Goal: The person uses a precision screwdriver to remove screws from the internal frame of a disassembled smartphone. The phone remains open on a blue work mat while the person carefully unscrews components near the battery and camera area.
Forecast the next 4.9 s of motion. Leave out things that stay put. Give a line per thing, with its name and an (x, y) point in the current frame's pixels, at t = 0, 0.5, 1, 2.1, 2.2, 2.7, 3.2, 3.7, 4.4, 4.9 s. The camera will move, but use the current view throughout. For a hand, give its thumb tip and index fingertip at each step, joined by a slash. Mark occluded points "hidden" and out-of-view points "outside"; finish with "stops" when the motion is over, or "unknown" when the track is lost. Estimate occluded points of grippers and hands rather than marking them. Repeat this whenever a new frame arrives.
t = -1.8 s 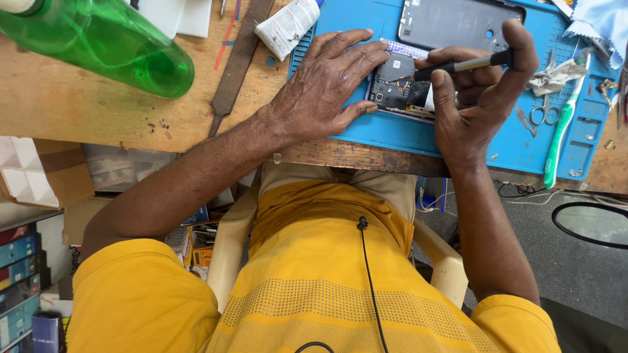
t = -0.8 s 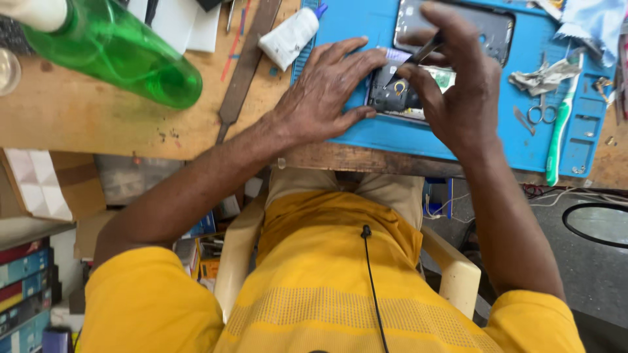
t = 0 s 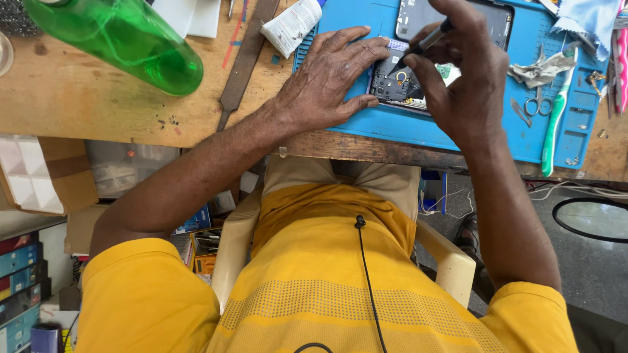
black and silver precision screwdriver: (428, 40) (472, 30) (500, 75) (508, 83) (507, 84) (505, 84) (500, 77) (510, 80) (463, 70) (445, 45)
left hand: (373, 103)/(386, 51) (375, 105)/(386, 50) (371, 110)/(385, 39) (372, 109)/(388, 37) (372, 110)/(388, 36) (374, 106)/(382, 66) (384, 83)/(389, 56) (373, 55)/(365, 49) (380, 108)/(397, 39) (380, 98)/(398, 33)
right hand: (408, 58)/(437, 5) (453, 36)/outside (482, 85)/(585, 76) (489, 93)/(580, 88) (489, 92)/(580, 90) (489, 92)/(579, 88) (480, 90)/(577, 77) (479, 89)/(589, 74) (441, 75)/(511, 46) (430, 65)/(463, 15)

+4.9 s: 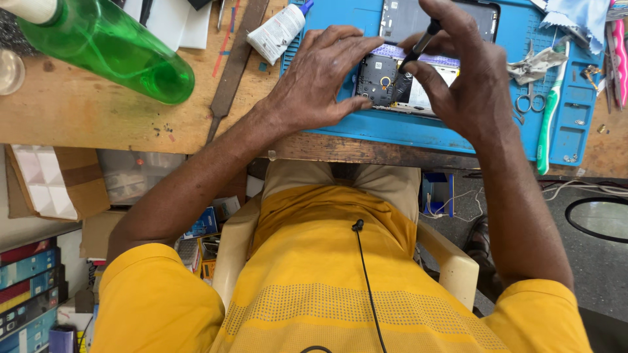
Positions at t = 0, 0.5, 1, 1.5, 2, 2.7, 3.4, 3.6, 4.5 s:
black and silver precision screwdriver: (419, 47) (426, 39) (424, 43) (427, 41) (429, 43) (461, 34) (424, 71) (420, 72) (415, 58)
opened smartphone body: (415, 88) (415, 88) (415, 88) (415, 88) (415, 88) (415, 88) (411, 84) (409, 83) (403, 90)
left hand: (366, 101)/(377, 37) (415, 73)/outside (410, 78)/(440, 7) (405, 72)/(421, 26) (406, 71)/(429, 20) (399, 76)/(399, 63) (366, 115)/(376, 47) (367, 113)/(379, 45) (366, 100)/(370, 34)
right hand: (408, 67)/(432, 17) (417, 57)/(434, 9) (411, 56)/(436, 8) (409, 55)/(437, 7) (405, 60)/(443, 8) (438, 43)/outside (390, 92)/(409, 82) (396, 81)/(403, 82) (411, 59)/(454, 16)

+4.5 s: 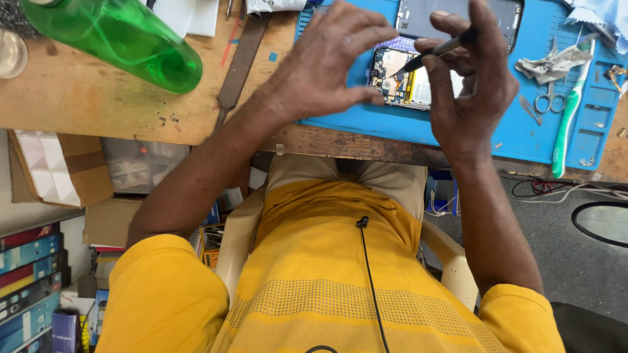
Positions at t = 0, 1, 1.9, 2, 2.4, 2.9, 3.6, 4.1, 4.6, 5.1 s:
black and silver precision screwdriver: (435, 53) (419, 48) (414, 39) (417, 39) (422, 32) (427, 37) (423, 33) (421, 37) (432, 33) (503, 34)
left hand: (378, 95)/(386, 27) (378, 99)/(393, 39) (388, 82)/(407, 25) (398, 63)/(420, 13) (407, 60)/outside (410, 67)/(433, 5) (403, 67)/(426, 7) (386, 41)/(392, 28) (386, 46)/(386, 41) (303, 15)/outside
right hand: (429, 54)/(480, 10) (401, 53)/(436, 15) (399, 52)/(421, 4) (406, 50)/(422, 2) (409, 47)/outside (399, 49)/(420, 0) (403, 56)/outside (400, 63)/outside (409, 54)/outside (473, 68)/(574, 27)

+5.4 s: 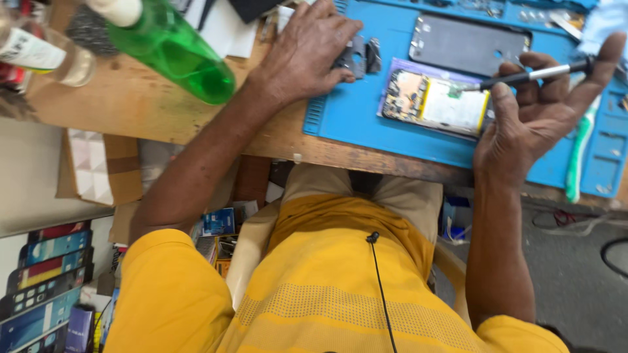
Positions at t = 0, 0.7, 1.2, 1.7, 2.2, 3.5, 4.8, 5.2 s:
black and silver precision screwdriver: (528, 76) (534, 90) (536, 93) (536, 93) (533, 93) (514, 92) (483, 97) (468, 93)
black inner motherboard cover plate: (355, 57) (359, 55) (416, 93) (410, 96) (413, 95) (412, 97) (415, 91) (414, 91)
left hand: (348, 73)/(355, 23) (361, 36)/(362, 21) (417, 69)/(430, 58) (415, 78)/(426, 66) (394, 127)/(410, 70) (397, 113)/(402, 82) (405, 114)/(417, 94) (405, 114)/(416, 95)
right hand: (498, 103)/(597, 77) (502, 111)/(600, 90) (505, 110)/(606, 96) (503, 113)/(604, 98) (499, 111)/(614, 92) (486, 100)/(596, 87) (454, 106)/(547, 80) (437, 103)/(501, 67)

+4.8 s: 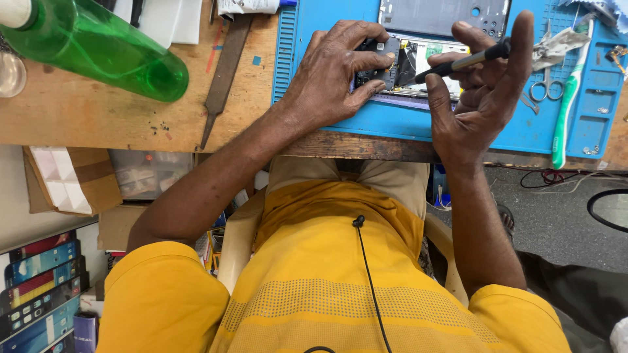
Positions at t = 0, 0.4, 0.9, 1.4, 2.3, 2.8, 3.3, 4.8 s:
black and silver precision screwdriver: (456, 65) (439, 62) (434, 60) (432, 56) (434, 48) (453, 72) (536, 108) (435, 44)
left hand: (379, 89)/(388, 66) (379, 89)/(388, 66) (379, 89)/(390, 63) (378, 90)/(387, 63) (369, 92)/(373, 37) (365, 93)/(368, 47) (356, 58)/(357, 11) (361, 93)/(366, 32)
right hand: (428, 77)/(523, 40) (409, 76)/(472, 29) (400, 70)/(435, 26) (398, 73)/(432, 20) (398, 68)/(435, 5) (426, 83)/(509, 35) (506, 107)/(611, 112) (426, 44)/(477, 14)

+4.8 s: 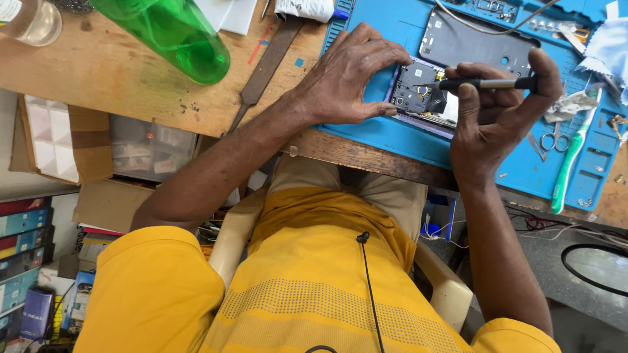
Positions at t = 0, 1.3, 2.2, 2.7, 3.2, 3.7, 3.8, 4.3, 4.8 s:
black and silver precision screwdriver: (477, 83) (469, 86) (466, 85) (450, 72) (442, 58) (450, 51) (450, 56) (438, 57) (469, 33)
left hand: (390, 114)/(407, 60) (389, 118)/(410, 61) (391, 119)/(409, 66) (391, 116)/(410, 67) (403, 109)/(407, 78) (404, 110)/(410, 67) (404, 111)/(412, 67) (407, 111)/(414, 68) outside
right hand: (465, 82)/(526, 66) (459, 87)/(520, 66) (456, 85)/(513, 63) (425, 74)/(463, 39) (425, 66)/(455, 28) (427, 70)/(456, 27) (424, 63)/(465, 16) (414, 68)/(450, 26) (440, 38)/outside

